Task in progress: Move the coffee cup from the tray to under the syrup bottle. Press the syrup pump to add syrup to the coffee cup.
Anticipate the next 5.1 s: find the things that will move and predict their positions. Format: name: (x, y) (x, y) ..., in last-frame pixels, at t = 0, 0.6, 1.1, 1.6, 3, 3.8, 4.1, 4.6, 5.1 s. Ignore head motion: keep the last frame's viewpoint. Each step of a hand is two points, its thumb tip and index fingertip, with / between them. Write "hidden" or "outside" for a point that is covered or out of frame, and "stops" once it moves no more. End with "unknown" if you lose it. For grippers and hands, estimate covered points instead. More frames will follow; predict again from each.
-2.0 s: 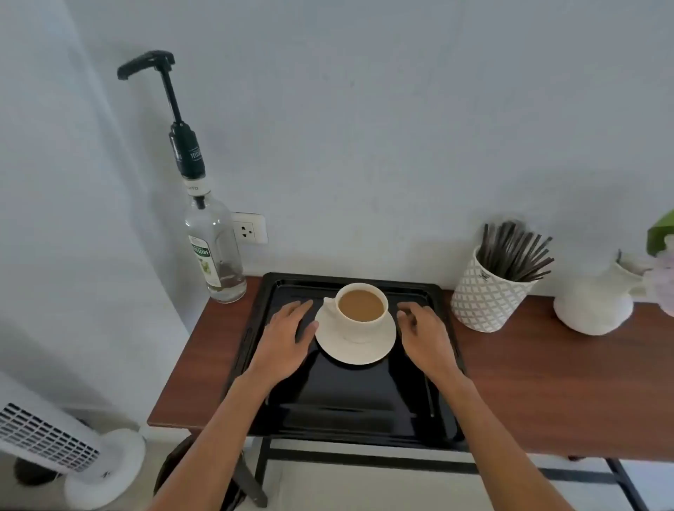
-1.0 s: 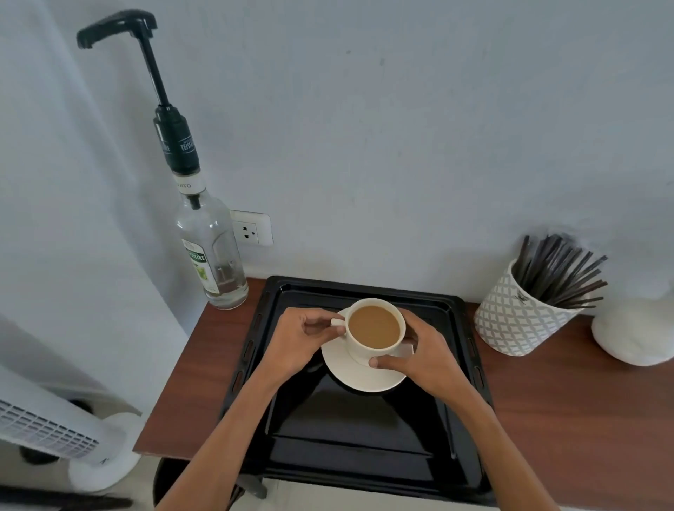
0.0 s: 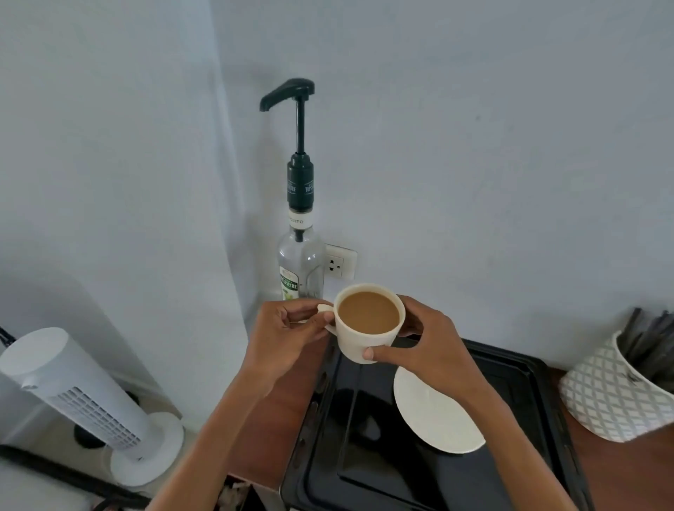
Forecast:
white coffee cup: (368, 322) (301, 280) (256, 236) (258, 202) (262, 166) (253, 163) (257, 166) (254, 160) (254, 160)
dark green syrup pump: (298, 91) (298, 91) (298, 91) (300, 101) (298, 109) (299, 114) (300, 109) stops
left hand: (332, 313)/(337, 303) (254, 265)/(265, 257) (203, 219)/(217, 213) (205, 184)/(213, 174) (208, 144)/(213, 130) (197, 141)/(199, 126) (203, 142)/(205, 128) (201, 136)/(200, 119) (196, 134)/(205, 121)
right hand: (362, 354)/(374, 300) (290, 308)/(309, 253) (334, 80)/(320, 79) (258, 38)/(253, 98) (265, 39)/(255, 87) (274, 50)/(262, 102) (271, 38)/(260, 92) (274, 45)/(263, 104) (269, 34)/(259, 100)

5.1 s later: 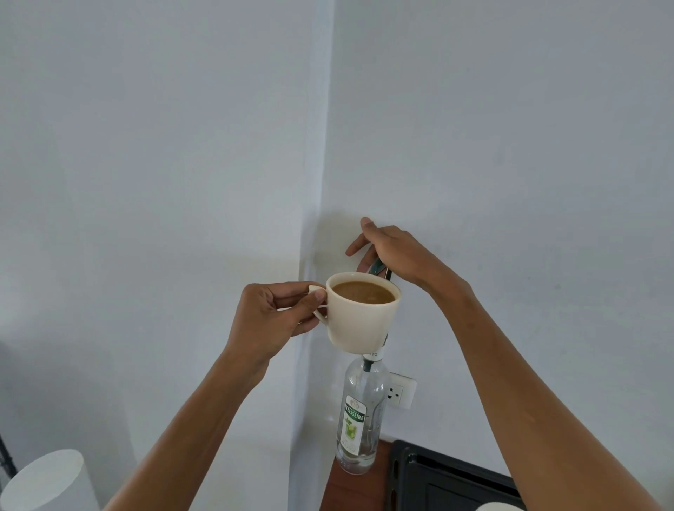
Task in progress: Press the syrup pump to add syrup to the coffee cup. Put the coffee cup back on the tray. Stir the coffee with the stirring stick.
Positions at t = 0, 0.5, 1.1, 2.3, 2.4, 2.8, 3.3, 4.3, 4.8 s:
white coffee cup: (361, 311) (389, 346) (468, 417) outside outside outside stops
dark green syrup pump: (382, 266) (398, 261) stops
left hand: (323, 292)/(329, 282) (349, 325)/(355, 314) (417, 395)/(430, 386) outside outside outside stops
right hand: (366, 216)/(348, 255) (422, 228)/(401, 245) (496, 454)/(475, 388) outside outside outside outside outside outside

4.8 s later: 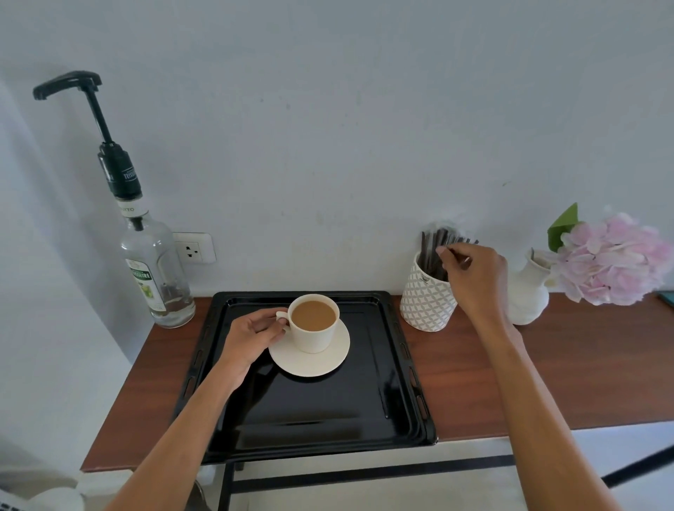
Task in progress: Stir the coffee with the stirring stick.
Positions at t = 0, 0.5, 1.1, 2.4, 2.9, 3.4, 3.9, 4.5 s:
white coffee cup: (313, 322) (308, 321) (303, 320) (303, 313) stops
brown stirring stick: (459, 259) (359, 263) (334, 297) (333, 292) (337, 292) (337, 294) (331, 301) (323, 291)
right hand: (443, 249)/(438, 251) (364, 230)/(362, 243) (335, 264)/(333, 293) (339, 264)/(340, 290) (342, 263)/(345, 289) (342, 262)/(345, 290) (335, 269)/(336, 296) (329, 266)/(327, 289)

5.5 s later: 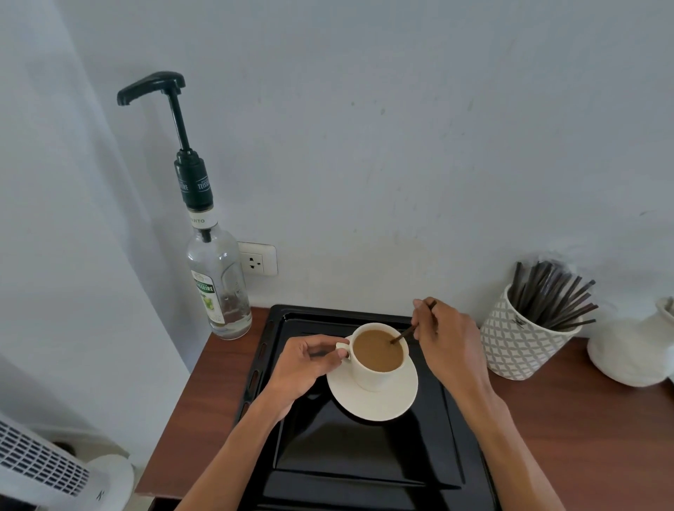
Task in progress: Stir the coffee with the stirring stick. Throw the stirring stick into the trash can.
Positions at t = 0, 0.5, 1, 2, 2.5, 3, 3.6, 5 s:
brown stirring stick: (411, 329) (414, 338) (409, 338) (422, 337) (328, 376) (116, 425) (136, 446) hidden
left hand: (347, 352)/(350, 342) (346, 351)/(350, 342) (346, 350)/(350, 340) (291, 345)/(291, 329) (175, 405)/(161, 366) (35, 449)/(17, 392) (108, 413)/(99, 364) (140, 408)/(124, 367)
right hand: (419, 300)/(417, 327) (424, 304)/(422, 335) (416, 305)/(414, 336) (449, 316)/(432, 335) (394, 365)/(353, 375) (156, 403)/(127, 421) (147, 437)/(141, 441) (197, 495)/(215, 479)

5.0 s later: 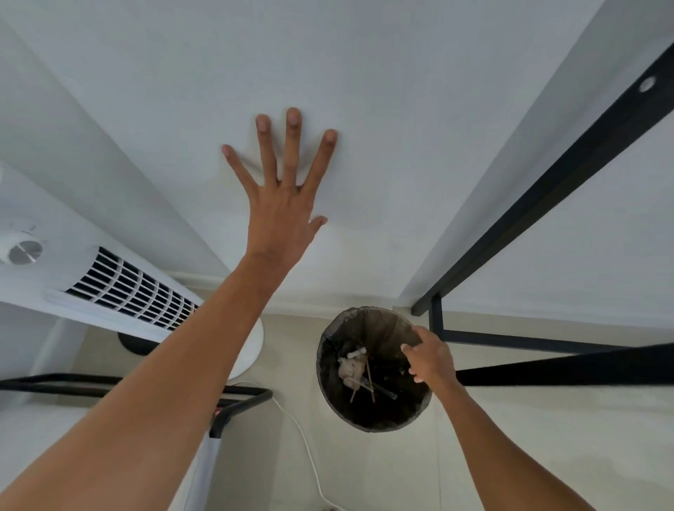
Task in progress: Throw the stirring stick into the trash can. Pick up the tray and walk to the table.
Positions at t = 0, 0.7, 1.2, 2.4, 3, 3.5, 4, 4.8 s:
left hand: (325, 224)/(319, 126) (342, 320)/(264, 127) unknown
right hand: (403, 343)/(413, 325) (550, 214)/(560, 166) unknown

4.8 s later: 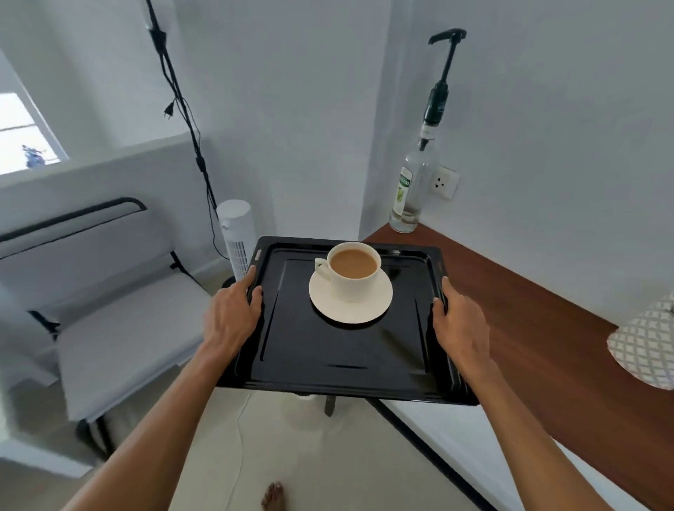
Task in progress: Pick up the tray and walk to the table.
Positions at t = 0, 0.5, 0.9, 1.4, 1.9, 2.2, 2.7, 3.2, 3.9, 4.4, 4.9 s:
white coffee cup: (352, 271) (202, 260) (56, 272) outside outside outside outside outside outside outside outside
white saucer: (351, 295) (211, 285) (76, 297) outside outside outside outside outside outside outside outside
black tray: (349, 320) (213, 308) (82, 321) outside outside outside outside outside outside outside outside
left hand: (257, 284)/(249, 262) (92, 307)/(78, 287) outside outside outside outside outside outside outside outside outside
right hand: (440, 296)/(448, 272) (298, 260)/(300, 241) (175, 257)/(175, 236) (36, 258)/(39, 235) outside outside outside outside outside outside outside

